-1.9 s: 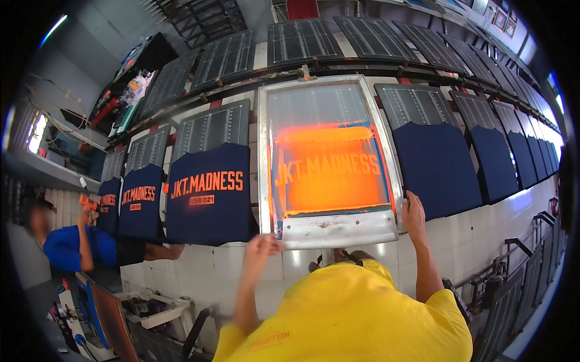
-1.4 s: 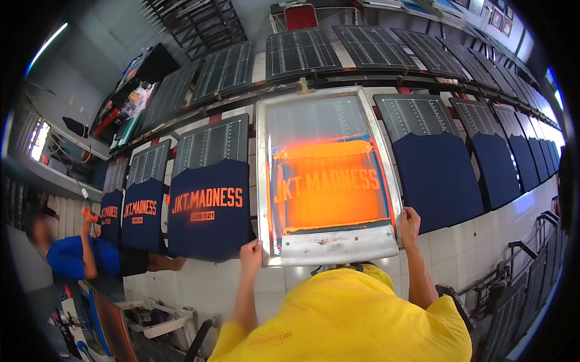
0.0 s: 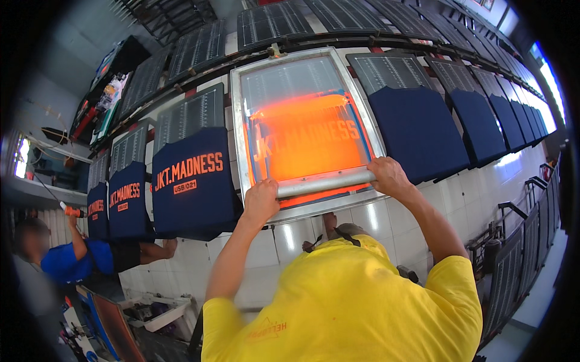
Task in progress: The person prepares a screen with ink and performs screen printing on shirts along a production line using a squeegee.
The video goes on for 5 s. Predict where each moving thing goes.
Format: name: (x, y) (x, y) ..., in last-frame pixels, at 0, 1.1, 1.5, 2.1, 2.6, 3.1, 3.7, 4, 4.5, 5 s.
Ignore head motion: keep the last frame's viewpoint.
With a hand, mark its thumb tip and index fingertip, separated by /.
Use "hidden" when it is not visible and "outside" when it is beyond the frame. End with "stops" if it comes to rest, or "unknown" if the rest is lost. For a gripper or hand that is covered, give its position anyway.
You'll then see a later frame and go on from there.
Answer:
metal-handled squeegee: (324, 184) (308, 124) (312, 167) (311, 174) (300, 124) (318, 196) (309, 148) (303, 125) (303, 111) (318, 199)
left hand: (270, 201)/(272, 192) (262, 139)/(262, 134) (259, 184)/(264, 176) (260, 185)/(263, 177) (251, 135)/(254, 129) (263, 209)/(268, 198) (258, 162)/(262, 154) (253, 137)/(257, 129) (247, 126)/(251, 119) (267, 212)/(271, 202)
right hand: (376, 182)/(374, 174) (354, 117)/(351, 111) (366, 155)/(362, 150) (364, 168)/(358, 160) (348, 119)/(346, 113) (373, 184)/(367, 176) (359, 146)/(353, 136) (351, 119)/(349, 114) (358, 102)/(355, 99) (371, 189)/(366, 182)

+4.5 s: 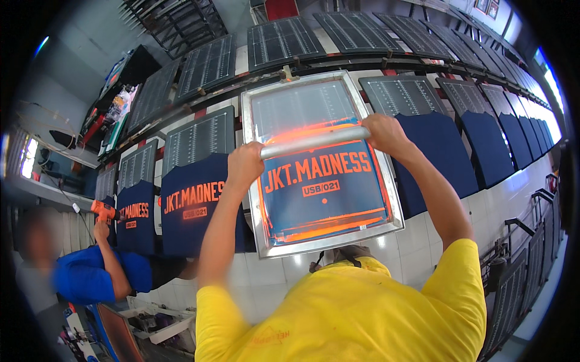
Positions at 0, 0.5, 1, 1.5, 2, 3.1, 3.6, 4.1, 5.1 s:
aluminium-framed printing screen: (315, 157) (315, 157) (315, 157) (312, 155) (310, 157) (316, 156) (396, 143) (427, 138) (424, 134)
metal-handled squeegee: (314, 142) (328, 230) (331, 235) stops
left hand: (257, 157)/(262, 150) (277, 242)/(281, 233) (291, 261)/(285, 238) (251, 234)/(250, 231) (246, 232)/(249, 232) (245, 223)/(250, 227) (331, 218)/(330, 221) (379, 199)/(375, 203) (373, 197)/(368, 203)
right hand: (370, 133)/(367, 130) (380, 221)/(375, 214) (375, 236)/(378, 216) (395, 201)/(394, 195) (391, 196)/(389, 195) (395, 189)/(391, 192) (458, 177)/(454, 182) (475, 169)/(473, 175) (470, 166)/(466, 170)

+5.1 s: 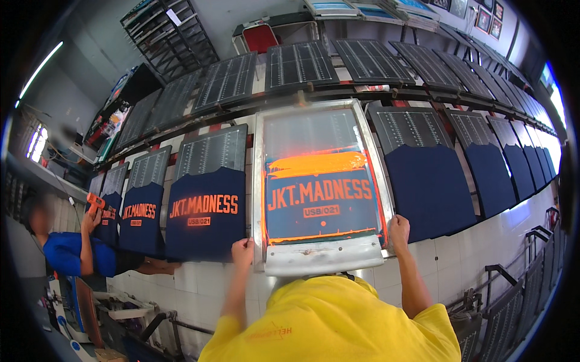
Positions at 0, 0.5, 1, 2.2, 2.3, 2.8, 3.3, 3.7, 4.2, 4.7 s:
metal-handled squeegee: (324, 256) (324, 256) (323, 253) (316, 164) (315, 162) (316, 192) (333, 218) (324, 167) (330, 216) (329, 251)
left hand: (251, 238)/(250, 243) (253, 236)/(252, 243) (275, 279)/(284, 284) (320, 268)/(322, 281) (320, 269)/(323, 282) (320, 270)/(323, 282) (319, 270)/(320, 283) stops
right hand: (395, 217)/(392, 221) (395, 215)/(392, 220) (348, 265)/(340, 245) (328, 172)/(326, 162) (327, 169)/(325, 160) (331, 196)/(329, 189) (347, 219)/(345, 213) (338, 169)/(338, 164) (345, 218)/(345, 214) (341, 268)/(342, 252)

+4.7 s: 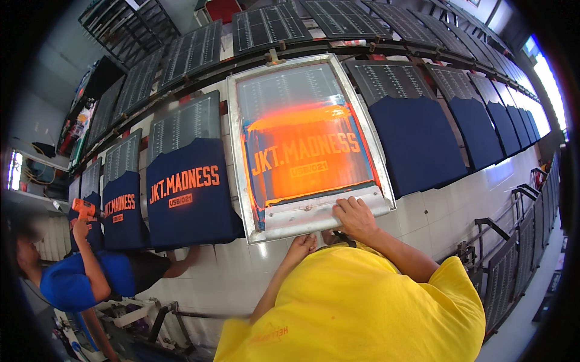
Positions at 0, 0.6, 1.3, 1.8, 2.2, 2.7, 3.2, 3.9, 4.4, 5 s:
metal-handled squeegee: (324, 211) (325, 214) (325, 214) (325, 214) (325, 211) (325, 200) (322, 184) (308, 149) (316, 215) (296, 140)
left hand: (314, 233)/(316, 243) (280, 241)/(286, 239) (240, 220)/(238, 217) (245, 221)/(238, 216) (274, 235)/(275, 220) (268, 217)/(271, 208) (267, 202)/(272, 190) (255, 167)/(258, 158) (262, 229)/(266, 220) (246, 154)/(250, 145)
right hand: (338, 227)/(338, 210) (379, 182)/(382, 170) (386, 175)/(383, 172) (386, 181)/(387, 174) (379, 213)/(370, 194) (377, 198)/(378, 189) (374, 175)/(370, 170) (360, 139)/(358, 135) (371, 202)/(367, 196) (348, 136)/(345, 129)

